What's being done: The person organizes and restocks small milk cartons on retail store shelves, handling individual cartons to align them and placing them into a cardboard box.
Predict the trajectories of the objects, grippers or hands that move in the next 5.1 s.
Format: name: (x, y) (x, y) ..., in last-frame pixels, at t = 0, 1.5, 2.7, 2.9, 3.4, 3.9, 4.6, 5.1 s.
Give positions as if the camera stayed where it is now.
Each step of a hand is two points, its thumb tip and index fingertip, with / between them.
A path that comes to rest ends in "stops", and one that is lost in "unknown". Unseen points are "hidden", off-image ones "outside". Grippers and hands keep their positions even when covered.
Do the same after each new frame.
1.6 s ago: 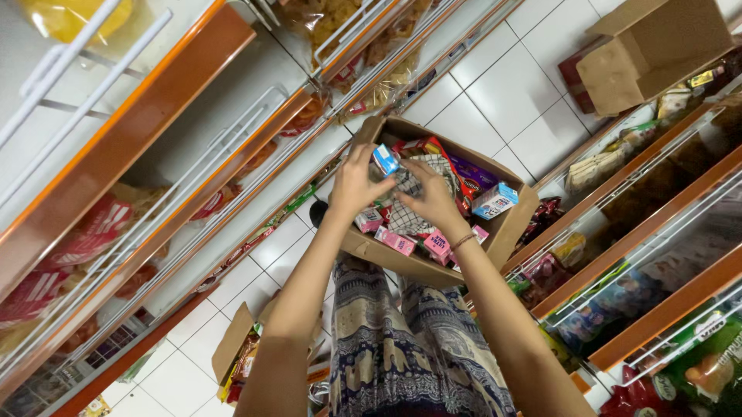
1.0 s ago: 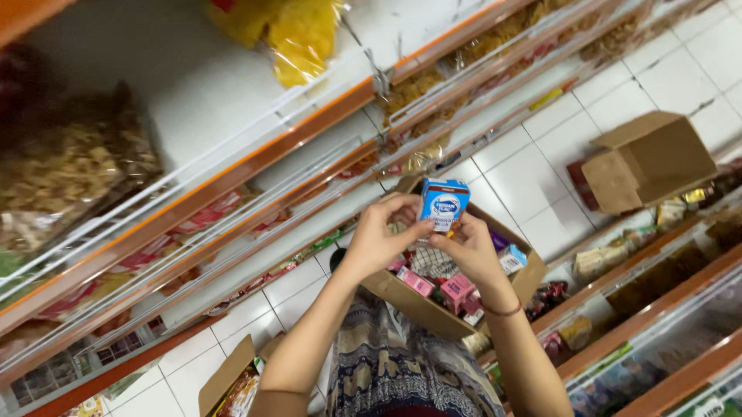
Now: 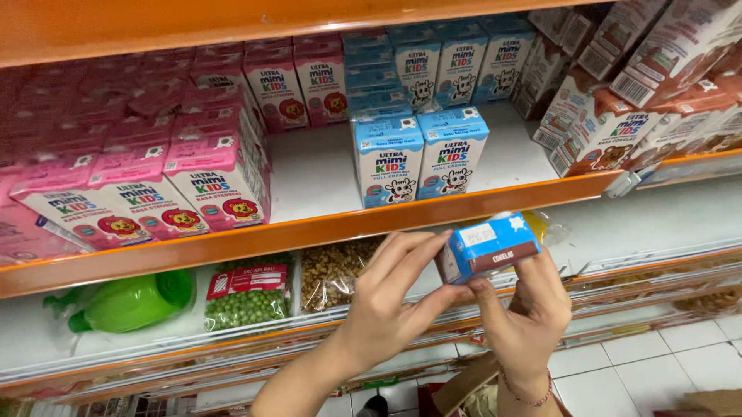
blue chocolate milk carton with brown stripe: (489, 248) (304, 172) (316, 162) (317, 164) hidden hidden hidden hidden
white checkered cloth: outside outside outside outside outside (540, 409) (519, 398) (561, 394)
left hand: (459, 290)/(444, 234) (301, 209)/(258, 137) (310, 209)/(307, 155) (322, 229)/(309, 196) (551, 366)/(566, 346) outside/(585, 410) outside (526, 380)/(516, 362)
right hand: (476, 274)/(503, 239) (359, 199)/(376, 145) (358, 189)/(377, 139) (374, 204)/(388, 173) (572, 342)/(589, 328) outside outside outside

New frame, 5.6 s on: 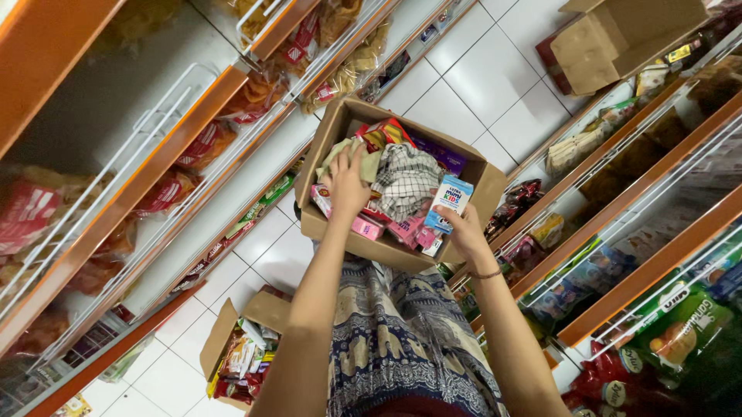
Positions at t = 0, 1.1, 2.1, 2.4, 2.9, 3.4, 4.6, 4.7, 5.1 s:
light blue and white Ultra Mimi Kids milk carton: (449, 204) (447, 172) (466, 239) (454, 264) (505, 225) (441, 251) (520, 200) (515, 198) (472, 222)
olive green cloth: (349, 161) (443, 228) (442, 274) (472, 272) (454, 292) (455, 258) (434, 225) (394, 201) (354, 158)
left hand: (363, 184)/(363, 146) (450, 253)/(433, 187) (424, 278)/(424, 232) (443, 245)/(459, 217) (432, 279)/(441, 265) (451, 273)/(435, 207) (409, 247)/(429, 218) (391, 214)/(396, 188) (379, 160)/(365, 141)
right hand: (438, 207)/(430, 192) (457, 212)/(430, 182) (484, 220)/(441, 214) (457, 265)/(428, 232) (534, 236)/(509, 203) (461, 252)/(435, 222) (567, 210)/(531, 141) (554, 200)/(519, 147) (493, 225)/(469, 202)

